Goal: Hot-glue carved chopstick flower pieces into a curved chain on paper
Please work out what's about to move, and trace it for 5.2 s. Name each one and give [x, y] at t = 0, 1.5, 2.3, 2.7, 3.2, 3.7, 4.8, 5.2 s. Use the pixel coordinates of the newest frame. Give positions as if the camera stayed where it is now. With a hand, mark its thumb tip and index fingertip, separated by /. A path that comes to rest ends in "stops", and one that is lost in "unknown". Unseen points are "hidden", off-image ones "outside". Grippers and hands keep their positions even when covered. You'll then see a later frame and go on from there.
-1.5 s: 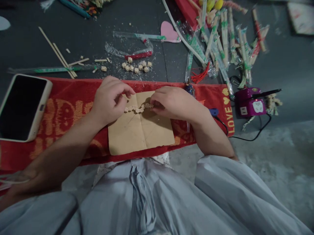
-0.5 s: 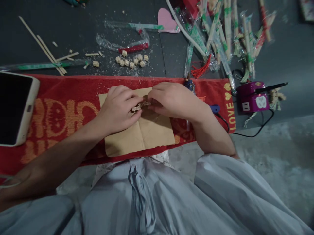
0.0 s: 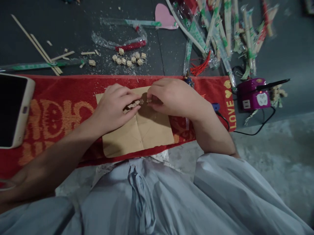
curved chain of wooden flowers: [133, 104] [131, 97] [133, 104] [128, 103] [129, 102] [131, 103] [129, 94] [129, 97]
small carved wooden flower piece: [149, 101] hidden hidden hidden [147, 94] [147, 94] [147, 94] hidden
blue hot glue gun: [191, 87] [191, 87] [191, 87] [191, 87] [191, 87] [191, 87] [191, 95] [180, 105]
left hand: [138, 104]/[142, 102] [136, 99]/[136, 91] [142, 104]/[134, 95] [141, 103]/[134, 90] [137, 103]/[136, 93] [138, 103]/[139, 95] [136, 97]/[134, 88] [138, 99]/[136, 90]
right hand: [151, 99]/[148, 100] [144, 92]/[134, 86] [143, 93]/[135, 95] [138, 98]/[136, 93] [158, 80]/[157, 86] [196, 108]/[193, 96] [183, 114]/[174, 108] [172, 123]/[170, 120]

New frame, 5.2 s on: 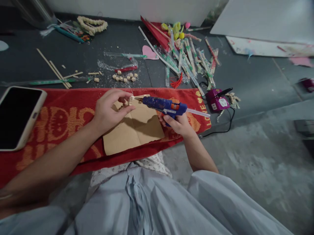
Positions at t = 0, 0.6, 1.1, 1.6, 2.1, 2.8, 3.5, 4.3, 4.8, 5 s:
curved chain of wooden flowers: [128, 102] [127, 103] [127, 103] [127, 103] [127, 102] [127, 103] [127, 102] [126, 106] stops
blue hot glue gun: [166, 106] [165, 107] [165, 107] [165, 107] [165, 107] [166, 107] [166, 107] [176, 102] [178, 98] [178, 98]
right hand: [161, 117]/[160, 120] [161, 117]/[162, 121] [161, 118]/[161, 121] [162, 118]/[162, 122] [160, 119]/[161, 122] [162, 118]/[162, 122] [162, 118]/[162, 121] [167, 105]/[165, 101] [145, 102]/[141, 104] [144, 103]/[139, 105]

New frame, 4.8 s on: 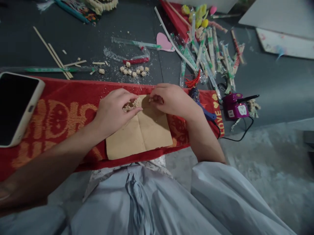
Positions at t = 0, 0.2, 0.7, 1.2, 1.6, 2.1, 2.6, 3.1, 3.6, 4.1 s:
curved chain of wooden flowers: [130, 106] [133, 107] [134, 109] [135, 110] [135, 110] [135, 109] [138, 105] [143, 105] [139, 103] [136, 105]
small carved wooden flower piece: [150, 100] [149, 101] [146, 103] [146, 104] [146, 105] [146, 104] [147, 103] [151, 100] [149, 95] [149, 94]
left hand: [139, 107]/[138, 101] [140, 108]/[139, 102] [139, 109]/[139, 103] [138, 109]/[139, 104] [137, 109]/[139, 105] [140, 109]/[139, 106] [139, 107]/[142, 102] [138, 107]/[144, 106] [148, 102]/[142, 98] [143, 94]/[140, 106]
right hand: [154, 102]/[149, 103] [153, 103]/[147, 104] [149, 106]/[144, 106] [149, 106]/[144, 106] [148, 106]/[143, 108] [147, 106]/[144, 107] [147, 103]/[142, 105] [154, 107]/[142, 108] [145, 101]/[142, 95] [147, 100]/[142, 96]

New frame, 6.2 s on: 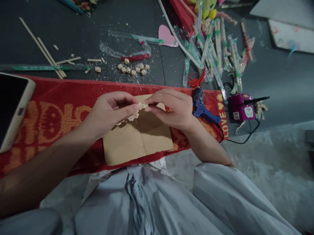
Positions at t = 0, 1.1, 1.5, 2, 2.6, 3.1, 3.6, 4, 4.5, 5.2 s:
small carved wooden flower piece: [146, 106] [146, 108] [146, 107] [146, 106] [146, 106] [146, 106] [148, 106] [149, 111] stops
left hand: [147, 109]/[138, 108] [150, 112]/[137, 111] [147, 110]/[138, 111] [150, 107]/[139, 109] [143, 110]/[138, 110] [148, 109]/[139, 111] [148, 109]/[140, 102] [137, 103]/[141, 103] [127, 117]/[124, 109] [123, 115]/[121, 117]
right hand: [144, 107]/[143, 106] [145, 109]/[142, 108] [146, 109]/[142, 108] [145, 108]/[143, 108] [145, 108]/[144, 109] [145, 108]/[143, 107] [145, 110]/[145, 107] [150, 113]/[148, 113] [150, 114]/[142, 110] [152, 111]/[145, 112]

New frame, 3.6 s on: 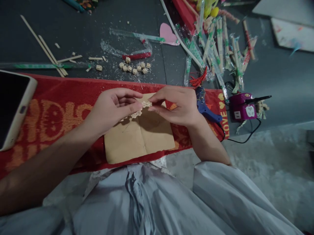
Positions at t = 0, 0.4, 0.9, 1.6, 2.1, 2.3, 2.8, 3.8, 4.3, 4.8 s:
small carved wooden flower piece: [149, 104] [150, 110] [150, 111] [152, 109] stops
left hand: [149, 107]/[141, 101] [138, 101]/[142, 102] [128, 115]/[125, 108] [124, 114]/[122, 116] [121, 112]/[121, 114] [121, 114]/[120, 114] [120, 114]/[119, 114] [119, 115]/[116, 115] [121, 118]/[118, 113] [121, 118]/[119, 113]
right hand: [146, 108]/[146, 105] [151, 112]/[149, 112] [151, 113]/[143, 108] [153, 110]/[146, 111] [152, 109]/[144, 108] [153, 111]/[144, 108] [155, 110]/[149, 110] [157, 110]/[156, 114] [158, 111]/[158, 115] [155, 111]/[161, 114]

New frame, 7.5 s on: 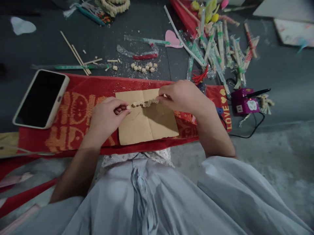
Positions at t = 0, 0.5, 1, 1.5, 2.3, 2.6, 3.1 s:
right hand: [161, 96]/[161, 100] [146, 106]/[144, 102] [144, 106]/[140, 106] [152, 108]/[147, 101] [160, 105]/[156, 106] [159, 107]/[157, 105] [157, 104]/[153, 105]

